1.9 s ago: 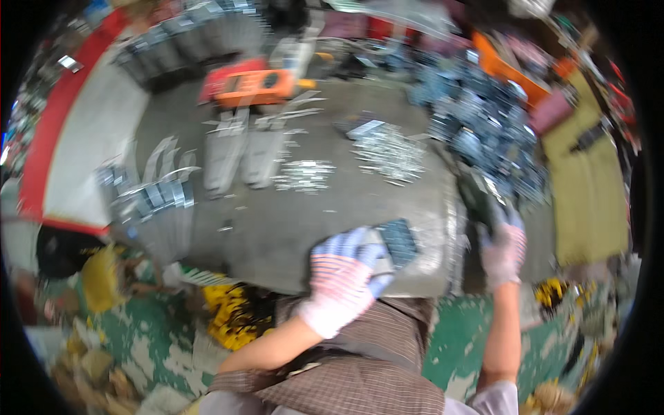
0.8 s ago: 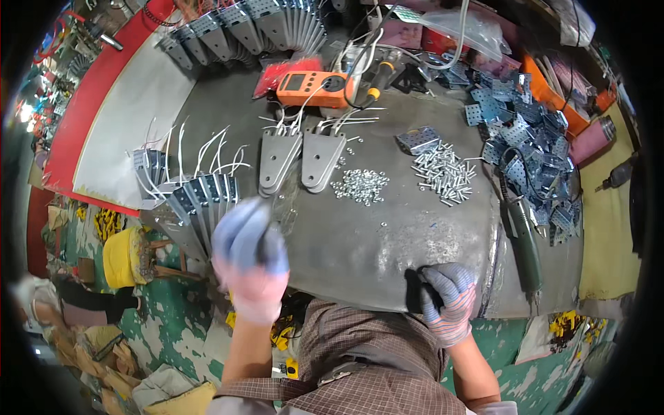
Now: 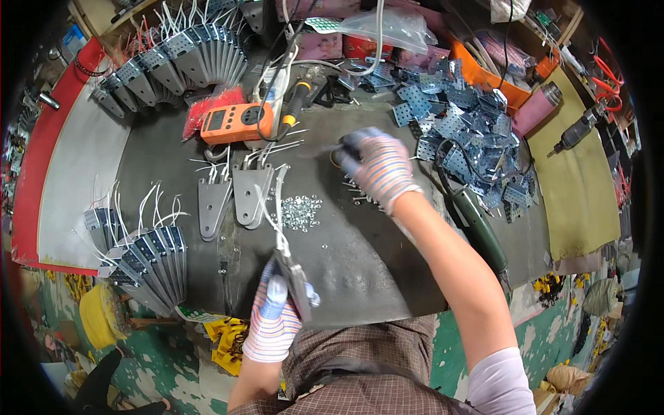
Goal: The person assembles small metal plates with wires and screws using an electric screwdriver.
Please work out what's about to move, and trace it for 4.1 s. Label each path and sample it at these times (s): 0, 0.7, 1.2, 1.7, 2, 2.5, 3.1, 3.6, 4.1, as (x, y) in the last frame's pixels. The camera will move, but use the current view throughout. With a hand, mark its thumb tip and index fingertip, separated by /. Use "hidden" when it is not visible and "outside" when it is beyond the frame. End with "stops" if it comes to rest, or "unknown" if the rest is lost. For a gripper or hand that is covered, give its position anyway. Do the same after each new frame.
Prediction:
grey tapered plate with white wires: (295, 284) (284, 293) (306, 285) (337, 302) (357, 308) (331, 297) (343, 292) (332, 292) (350, 279)
perforated blue metal bracket: hidden hidden (413, 235) (374, 283) (361, 272) (329, 256) (342, 265) (328, 248) (352, 260)
left hand: (276, 282)/(284, 257) (265, 282)/(288, 261) (291, 280)/(297, 256) (334, 293)/(340, 270) (356, 293)/(365, 279) (318, 269)/(332, 264) (341, 280)/(336, 268) (319, 266)/(330, 256) (358, 287)/(344, 266)
right hand: (344, 151)/(350, 142) (408, 110)/(408, 85) (412, 228)/(407, 219) (387, 275)/(395, 265) (375, 263)/(383, 252) (387, 216)/(394, 207) (368, 265)/(369, 264) (387, 228)/(393, 219) (367, 289)/(370, 277)

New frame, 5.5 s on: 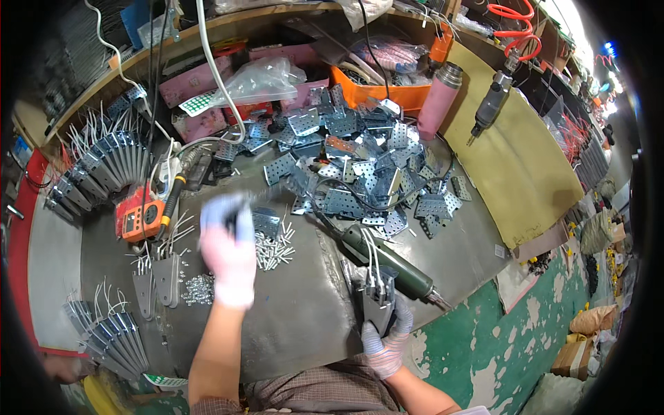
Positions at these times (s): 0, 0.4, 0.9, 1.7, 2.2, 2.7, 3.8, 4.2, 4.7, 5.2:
green electric screwdriver: (390, 265) (390, 265) (390, 265) (390, 265) (382, 254) (388, 320) stops
grey tapered plate with white wires: (379, 304) (361, 326) (312, 346) (302, 344) (299, 351) (290, 358) (300, 355) (297, 356) (290, 359) (290, 358)
perforated blue metal bracket: (380, 282) (354, 297) (300, 319) (292, 320) (293, 324) (285, 332) (300, 327) (294, 327) (287, 331) (286, 330)
perforated blue metal bracket: (265, 195) (257, 337) (280, 333) (284, 326) (286, 326) (278, 333) (290, 329) (287, 329) (281, 332) (281, 332)
left hand: (246, 216)/(241, 205) (238, 361)/(237, 350) (261, 334)/(254, 332) (284, 350)/(266, 337) (294, 349)/(282, 342) (287, 355)/(276, 349) (223, 316)/(219, 308) (267, 354)/(262, 345) (277, 357)/(270, 348) (280, 359)/(271, 351)
right hand: (365, 328)/(393, 296) (360, 348)/(378, 302) (321, 365)/(318, 320) (304, 368)/(302, 332) (385, 269)/(391, 236) (413, 307)/(394, 279) (413, 304)/(394, 276) (409, 305)/(394, 277) (408, 309)/(399, 285) (411, 311)/(401, 285)

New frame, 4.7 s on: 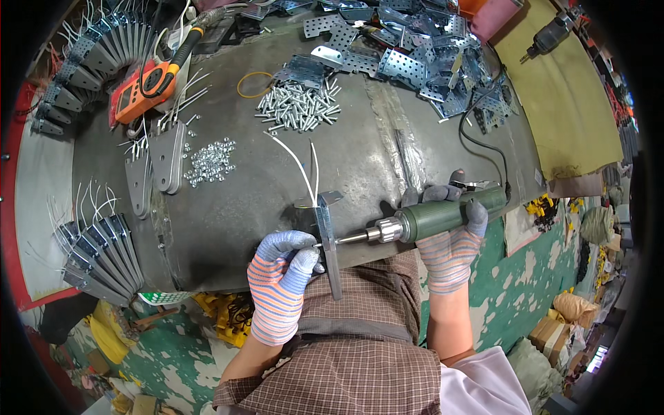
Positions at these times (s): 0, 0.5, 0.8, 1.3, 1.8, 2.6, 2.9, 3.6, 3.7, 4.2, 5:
green electric screwdriver: (442, 216) (445, 216) (443, 216) (445, 211) (437, 205) (450, 218) (451, 218) (447, 219) (448, 220) (450, 217) (437, 137)
grey tapered plate with white wires: (330, 254) (331, 253) (329, 254) (323, 257) (323, 259) (335, 214) (333, 214) (329, 214) (329, 215) (323, 214) (275, 221)
perforated blue metal bracket: (329, 215) (329, 213) (328, 215) (314, 224) (309, 226) (345, 259) (342, 260) (335, 260) (335, 261) (332, 259) (292, 199)
perforated blue metal bracket: (319, 218) (319, 216) (317, 218) (301, 228) (295, 230) (334, 260) (333, 261) (328, 262) (328, 263) (325, 261) hidden
left hand: (312, 252)/(303, 239) (316, 254)/(305, 243) (317, 253)/(308, 245) (329, 272)/(294, 241) (322, 270)/(295, 238) (234, 186)/(230, 169) (230, 172)/(227, 164) (314, 252)/(310, 242) (316, 252)/(311, 242) (320, 252)/(309, 244) (304, 249)/(285, 236)
right hand: (475, 204)/(464, 174) (478, 207)/(467, 174) (480, 208)/(467, 173) (480, 203)/(464, 168) (464, 195)/(455, 161) (484, 210)/(463, 172) (485, 209)/(466, 171) (483, 211)/(470, 177) (484, 212)/(472, 180) (488, 211)/(475, 174) (444, 167)/(447, 119)

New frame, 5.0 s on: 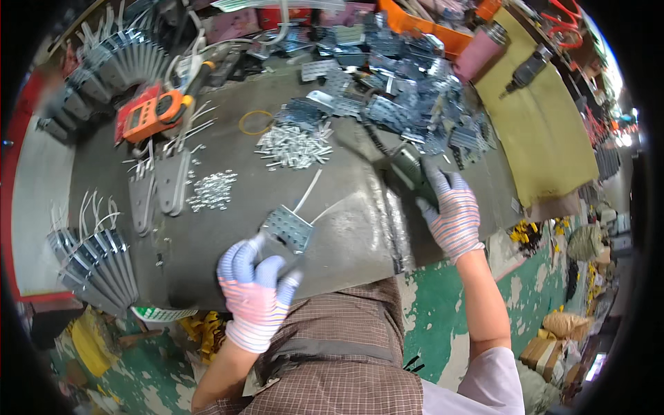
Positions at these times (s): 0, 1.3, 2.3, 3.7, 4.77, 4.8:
green electric screwdriver: (417, 176) (430, 186) stops
grey tapered plate with white wires: (272, 249) (90, 303) (224, 263) (93, 297) hidden hidden
grey tapered plate with white wires: (171, 181) (171, 181) (224, 263) (280, 286) (275, 279) (276, 278)
perforated blue metal bracket: (288, 229) (72, 291) hidden hidden hidden hidden
perforated blue metal bracket: hidden hidden (317, 113) (274, 244) (272, 249) (267, 245)
left hand: (297, 275)/(281, 262) (123, 314)/(87, 330) (215, 274)/(212, 240) (262, 256)/(275, 246) (265, 263)/(261, 248) (260, 258)/(262, 245)
right hand: (423, 203)/(426, 160) (327, 257)/(321, 241) (333, 114)/(335, 97) (302, 224)/(310, 212) (292, 251)/(306, 243) (291, 249)/(307, 241)

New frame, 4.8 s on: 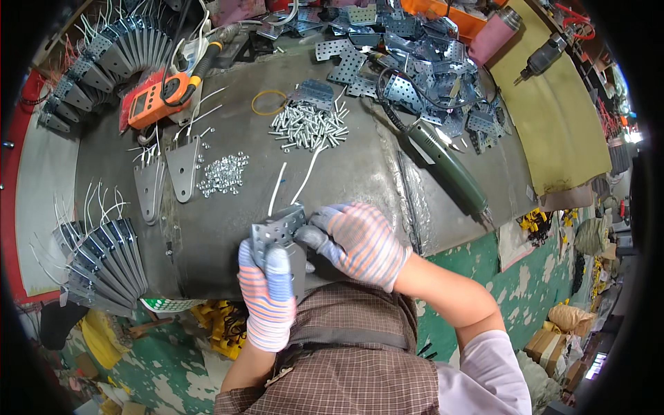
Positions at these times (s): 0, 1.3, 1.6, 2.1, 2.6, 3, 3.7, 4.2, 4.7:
grey tapered plate with white wires: (289, 266) (309, 239) (407, 206) (440, 202) (424, 227) (371, 243) (357, 249) (358, 251) (350, 261)
perforated blue metal bracket: (279, 230) (296, 197) (393, 176) (444, 180) (419, 195) (357, 206) (344, 212) (345, 218) (351, 224)
perforated blue metal bracket: (348, 65) (348, 65) (348, 65) (347, 61) (295, 234) (331, 225) (331, 227) (332, 224) (339, 227)
left hand: (273, 245)/(274, 230) (289, 231)/(302, 209) (406, 237)/(385, 195) (319, 76)/(325, 57) (273, 239)/(260, 224) (310, 229)/(300, 225) (304, 231)/(294, 229) (333, 248)/(312, 235) (344, 253)/(331, 243)
right hand: (305, 234)/(321, 226) (308, 268)/(316, 218) (387, 239)/(398, 196) (419, 231)/(453, 199) (416, 257)/(443, 208) (376, 266)/(371, 212) (362, 275)/(360, 217) (354, 280)/(360, 231) (444, 179)/(456, 145)

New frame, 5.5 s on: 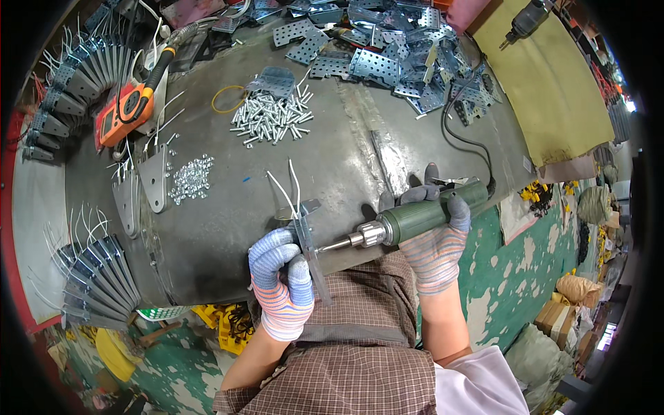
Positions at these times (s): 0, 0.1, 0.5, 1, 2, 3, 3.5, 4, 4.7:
green electric screwdriver: (425, 216) (424, 215) (433, 211) (432, 209) (432, 213) (443, 211) (426, 208) (425, 207) (431, 215)
grey tapered plate with white wires: (312, 261) (313, 260) (329, 258) (325, 258) (319, 262) (317, 261) (312, 264) (311, 263) (315, 220)
perforated blue metal bracket: (308, 222) (309, 221) (330, 223) (327, 221) (315, 221) (313, 224) (300, 229) (297, 230) (330, 264)
perforated blue metal bracket: (298, 226) (299, 225) (318, 227) (313, 226) (306, 225) (302, 229) (287, 234) (284, 234) (323, 267)
left hand: (303, 259)/(291, 250) (304, 259)/(291, 249) (299, 258)/(294, 240) (213, 200)/(210, 193) (300, 259)/(294, 248) (321, 278)/(294, 254) (314, 278)/(286, 251) (312, 277)/(285, 250) (299, 285)/(311, 276)
right hand: (461, 199)/(433, 166) (458, 199)/(436, 168) (465, 198)/(442, 164) (462, 192)/(439, 160) (463, 200)/(447, 172) (473, 205)/(459, 162) (444, 199)/(439, 163) (449, 196)/(439, 160) (464, 203)/(441, 170)

